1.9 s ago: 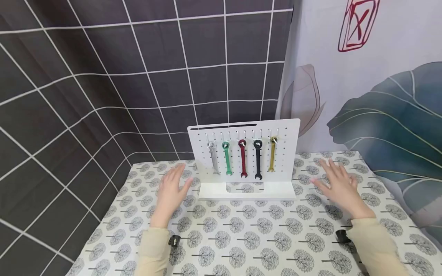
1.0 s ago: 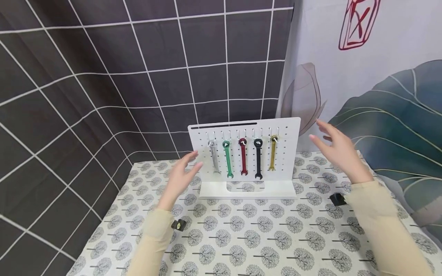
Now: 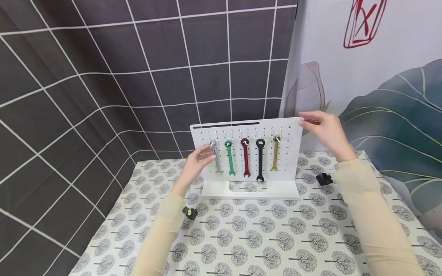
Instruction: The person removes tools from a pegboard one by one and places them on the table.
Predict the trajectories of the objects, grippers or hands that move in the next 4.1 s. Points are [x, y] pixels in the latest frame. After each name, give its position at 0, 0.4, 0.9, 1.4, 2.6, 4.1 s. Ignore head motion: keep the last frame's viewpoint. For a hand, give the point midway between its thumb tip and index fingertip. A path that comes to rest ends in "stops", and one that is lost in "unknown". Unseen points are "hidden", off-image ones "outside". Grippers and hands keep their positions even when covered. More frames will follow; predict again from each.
silver wrench: [217, 157] [217, 157] [218, 159] [219, 161] [217, 164] [191, 168]
left hand: [215, 151] [216, 151] [218, 153] [221, 157] [221, 166] [195, 170]

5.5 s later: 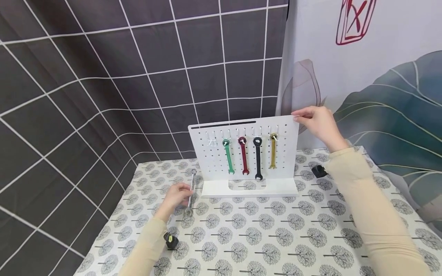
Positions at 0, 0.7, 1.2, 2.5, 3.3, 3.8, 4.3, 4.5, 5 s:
left hand: [195, 192] [195, 198] [194, 198] [194, 199] [203, 178] [220, 167] [227, 158] [229, 156] [230, 150]

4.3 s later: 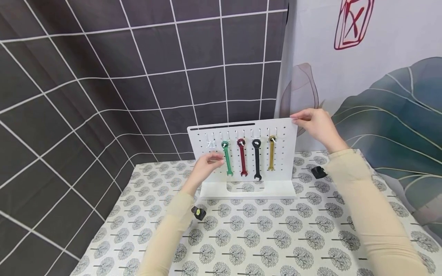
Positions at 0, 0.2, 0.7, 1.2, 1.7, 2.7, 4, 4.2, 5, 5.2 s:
green wrench: [227, 158] [227, 158] [227, 158] [227, 161] [226, 162] [224, 168] [215, 173] [211, 174] [181, 172] [175, 171]
left hand: [226, 160] [228, 158] [229, 151] [230, 152] [229, 153] [228, 159] [218, 163] [213, 164] [181, 161] [174, 161]

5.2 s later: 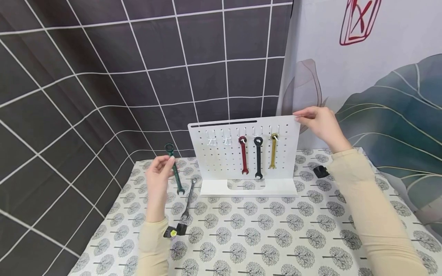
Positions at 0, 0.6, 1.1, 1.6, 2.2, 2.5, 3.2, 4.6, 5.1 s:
green wrench: [175, 169] [169, 172] [176, 178] [180, 185] [178, 195] [178, 198] stops
left hand: [175, 159] [171, 161] [180, 167] [184, 175] [183, 185] [184, 188] stops

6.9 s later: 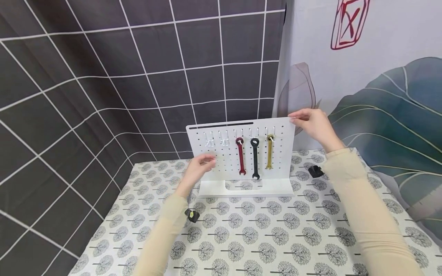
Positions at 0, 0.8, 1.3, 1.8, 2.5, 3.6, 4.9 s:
red wrench: [241, 156] [241, 156] [241, 156] [242, 157] [241, 160] [243, 163] [212, 160]
left hand: [219, 159] [237, 152] [243, 152] [248, 156] [247, 158] [249, 160] [219, 158]

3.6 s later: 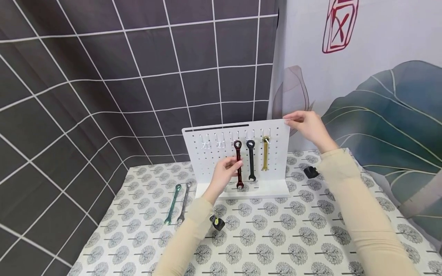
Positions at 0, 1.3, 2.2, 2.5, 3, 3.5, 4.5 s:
red wrench: [239, 165] [209, 162] [153, 164] [152, 168] [153, 177] [162, 187] [164, 195]
left hand: [245, 161] [216, 160] [157, 160] [156, 164] [156, 172] [166, 181] [169, 189]

